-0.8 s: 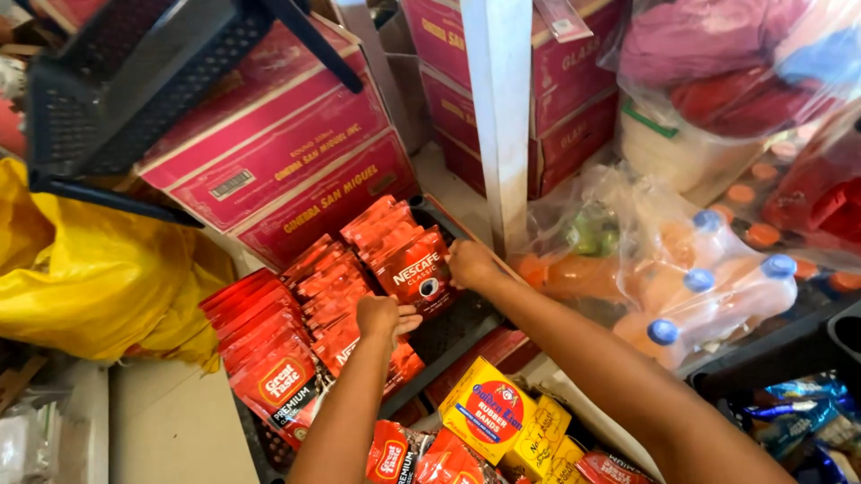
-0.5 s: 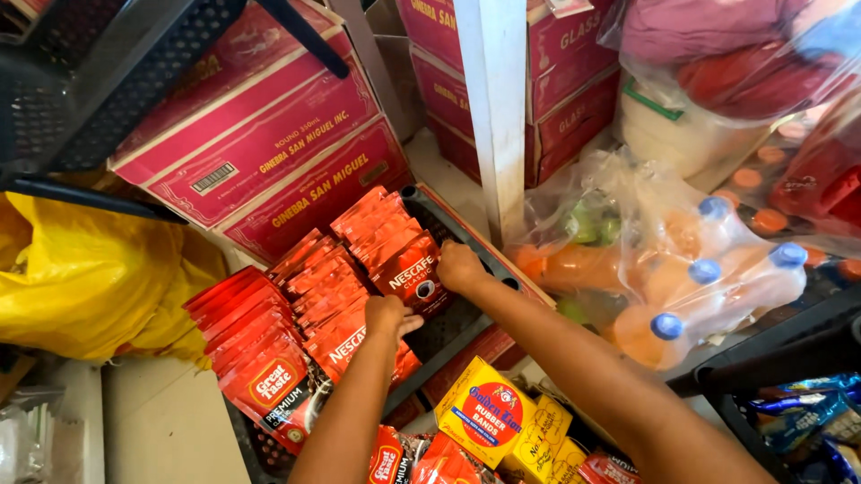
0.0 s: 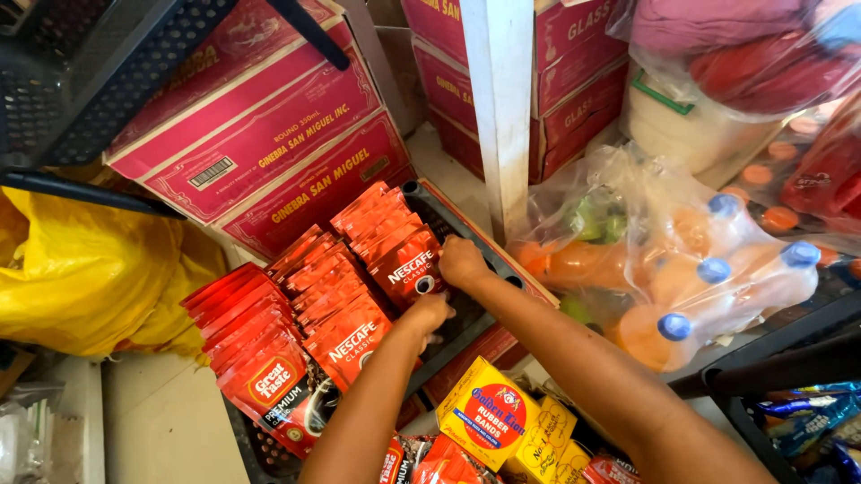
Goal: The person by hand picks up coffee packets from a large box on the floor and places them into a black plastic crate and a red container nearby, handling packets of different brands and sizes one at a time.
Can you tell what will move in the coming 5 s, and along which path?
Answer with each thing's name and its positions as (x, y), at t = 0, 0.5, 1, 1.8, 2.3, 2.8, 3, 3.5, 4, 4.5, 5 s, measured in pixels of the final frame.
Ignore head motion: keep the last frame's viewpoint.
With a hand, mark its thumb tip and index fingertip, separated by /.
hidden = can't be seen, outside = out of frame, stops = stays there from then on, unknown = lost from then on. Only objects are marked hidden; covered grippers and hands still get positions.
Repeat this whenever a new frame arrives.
small red Nescafe Classic packet: (412, 273) (414, 274) (418, 272) (416, 274) (419, 277) (414, 282) (415, 287) (426, 290) stops
left hand: (454, 309)/(446, 292) (460, 312)/(452, 290) (457, 314)/(452, 304) (453, 314)/(451, 304) (449, 319)/(454, 317) (332, 445)/(353, 425) outside outside outside outside outside
right hand: (439, 251)/(448, 249) (443, 265)/(450, 255) (447, 272)/(448, 262) (446, 282)/(438, 274) (449, 320)/(454, 314) (454, 316)/(455, 314) (458, 322)/(455, 322) (437, 306)/(425, 298) outside outside outside

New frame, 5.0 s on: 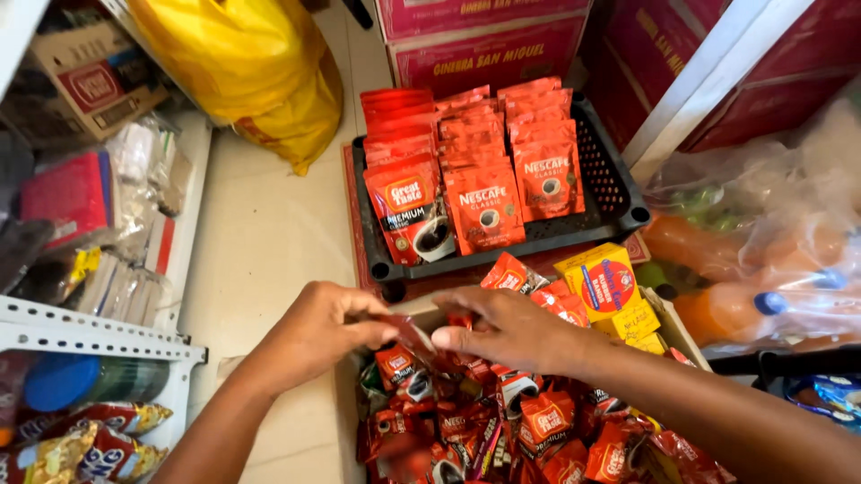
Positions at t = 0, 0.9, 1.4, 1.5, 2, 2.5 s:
larger red Nescafe Classic pouch: (414, 337) (481, 238) (487, 248) (494, 256) (488, 221) (500, 178)
left hand: (391, 333)/(397, 330) (479, 283)/(468, 256) (482, 283)/(473, 255) (493, 285)/(482, 256) (480, 244)/(474, 233) (495, 230)/(486, 216)
right hand: (442, 340)/(443, 308) (495, 260)/(481, 259) (502, 252)/(484, 256) (503, 252)/(488, 248) (500, 258)/(492, 255) (533, 192)/(521, 200)

